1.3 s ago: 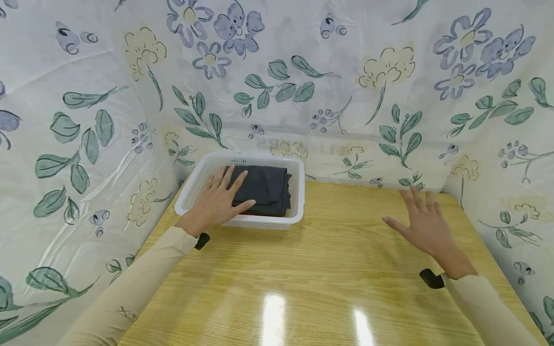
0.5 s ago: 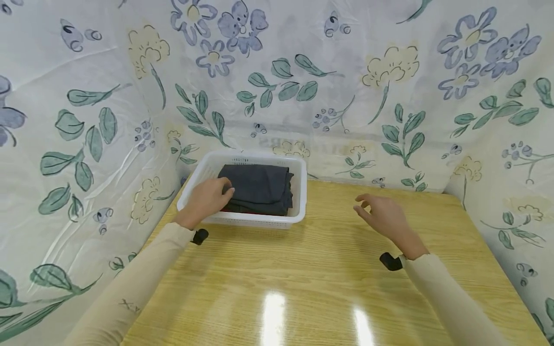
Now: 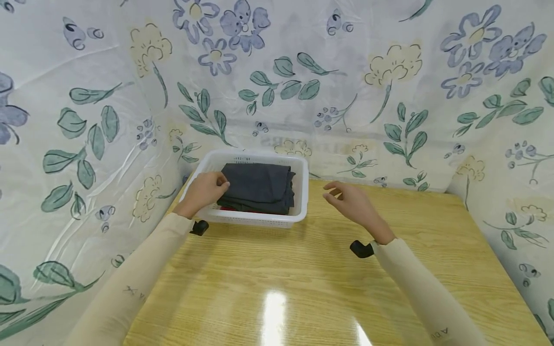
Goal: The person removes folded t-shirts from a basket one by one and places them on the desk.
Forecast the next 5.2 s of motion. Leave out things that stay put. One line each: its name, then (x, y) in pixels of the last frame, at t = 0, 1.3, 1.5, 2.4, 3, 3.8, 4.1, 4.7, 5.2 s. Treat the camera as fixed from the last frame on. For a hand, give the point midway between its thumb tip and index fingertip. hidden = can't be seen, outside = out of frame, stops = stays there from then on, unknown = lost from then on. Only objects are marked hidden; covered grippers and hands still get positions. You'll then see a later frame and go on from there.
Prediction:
folded dark gray t-shirt: (256, 185) (256, 185) (252, 185) (251, 185) (251, 184) (250, 180) (254, 177) (263, 176) (274, 174)
left hand: (215, 185) (213, 180) (213, 180) (217, 179) (218, 179) (215, 176) (217, 175) (225, 172) (234, 170)
right hand: (308, 193) (261, 186) (261, 185) (258, 179) (255, 181) (257, 178) (261, 177) (271, 174) (282, 173)

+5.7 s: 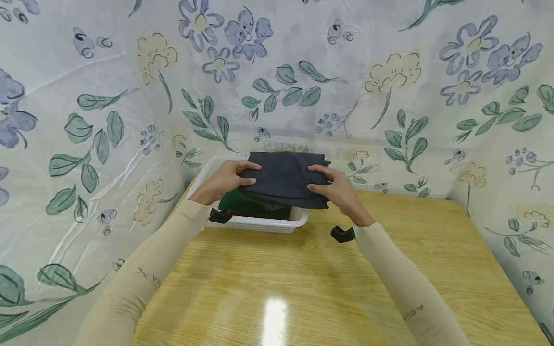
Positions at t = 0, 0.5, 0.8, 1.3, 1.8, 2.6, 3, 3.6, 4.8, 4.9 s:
folded dark gray t-shirt: (285, 178) (296, 176) (304, 176) (314, 178) (329, 182) (352, 189) (356, 193) (357, 201) (352, 209) (352, 209)
left hand: (245, 174) (255, 173) (263, 173) (274, 174) (288, 177) (310, 184) (316, 187) (320, 192) (314, 201) (315, 200)
right hand: (293, 177) (304, 176) (312, 177) (323, 179) (338, 184) (359, 190) (363, 193) (359, 200) (356, 206) (358, 205)

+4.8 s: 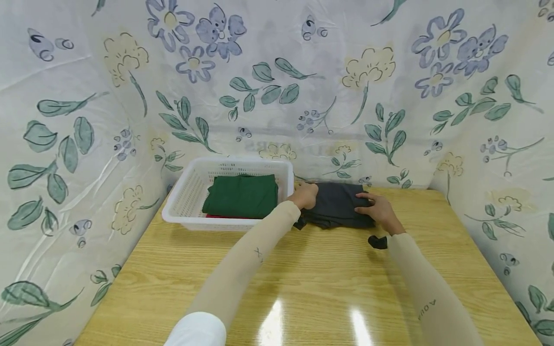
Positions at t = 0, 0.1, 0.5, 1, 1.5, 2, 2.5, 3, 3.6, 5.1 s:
left hand: (299, 199) (299, 198) (304, 191) (301, 182) (290, 181) (268, 180) (247, 179) (229, 179) (216, 177) (210, 189)
right hand: (341, 202) (342, 200) (349, 189) (339, 184) (325, 182) (309, 180) (290, 179) (269, 183) (250, 188) (244, 194)

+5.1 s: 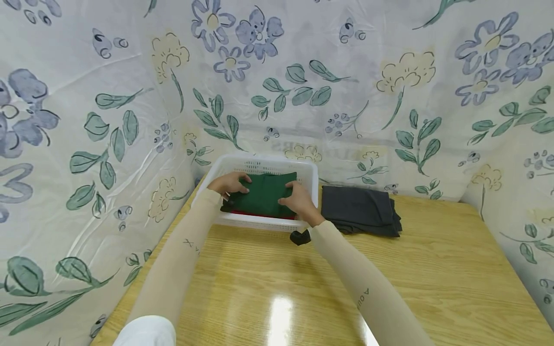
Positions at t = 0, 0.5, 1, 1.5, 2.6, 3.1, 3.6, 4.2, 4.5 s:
folded green t-shirt: (261, 194) (261, 194) (260, 194) (262, 188) (272, 184) (283, 182) (296, 179) (308, 175) (315, 176)
left hand: (237, 186) (237, 186) (236, 183) (235, 178) (241, 175) (249, 172) (259, 170) (271, 165) (278, 166)
right hand: (268, 192) (269, 193) (266, 193) (268, 188) (279, 185) (290, 183) (302, 181) (316, 178) (322, 179)

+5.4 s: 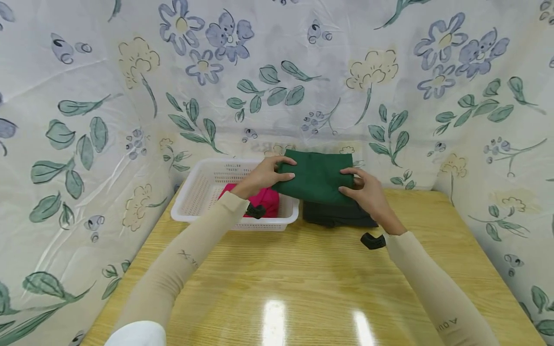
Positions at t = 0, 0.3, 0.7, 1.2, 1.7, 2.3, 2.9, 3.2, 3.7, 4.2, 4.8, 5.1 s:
folded green t-shirt: (315, 176) (323, 177) (334, 180) (352, 182) (369, 186) (390, 193) (405, 200) (409, 201) (410, 204) (410, 207) stops
left hand: (281, 170) (290, 172) (300, 173) (317, 177) (333, 181) (355, 189) (372, 198) (376, 200) (380, 202) (380, 205) (377, 209) (374, 210)
right hand: (324, 180) (332, 181) (343, 184) (360, 187) (377, 191) (397, 198) (412, 204) (415, 204) (417, 207) (416, 210) (416, 210) (420, 210)

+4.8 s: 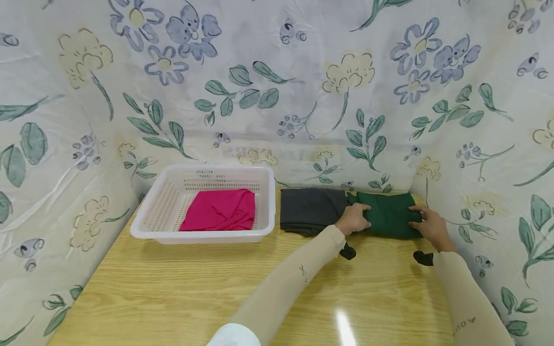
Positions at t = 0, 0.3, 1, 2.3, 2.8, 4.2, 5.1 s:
left hand: (355, 215) (353, 216) (333, 207) (286, 200) (255, 193) (195, 189) (185, 194)
right hand: (393, 214) (397, 214) (373, 201) (311, 193) (289, 193) (228, 200) (218, 204)

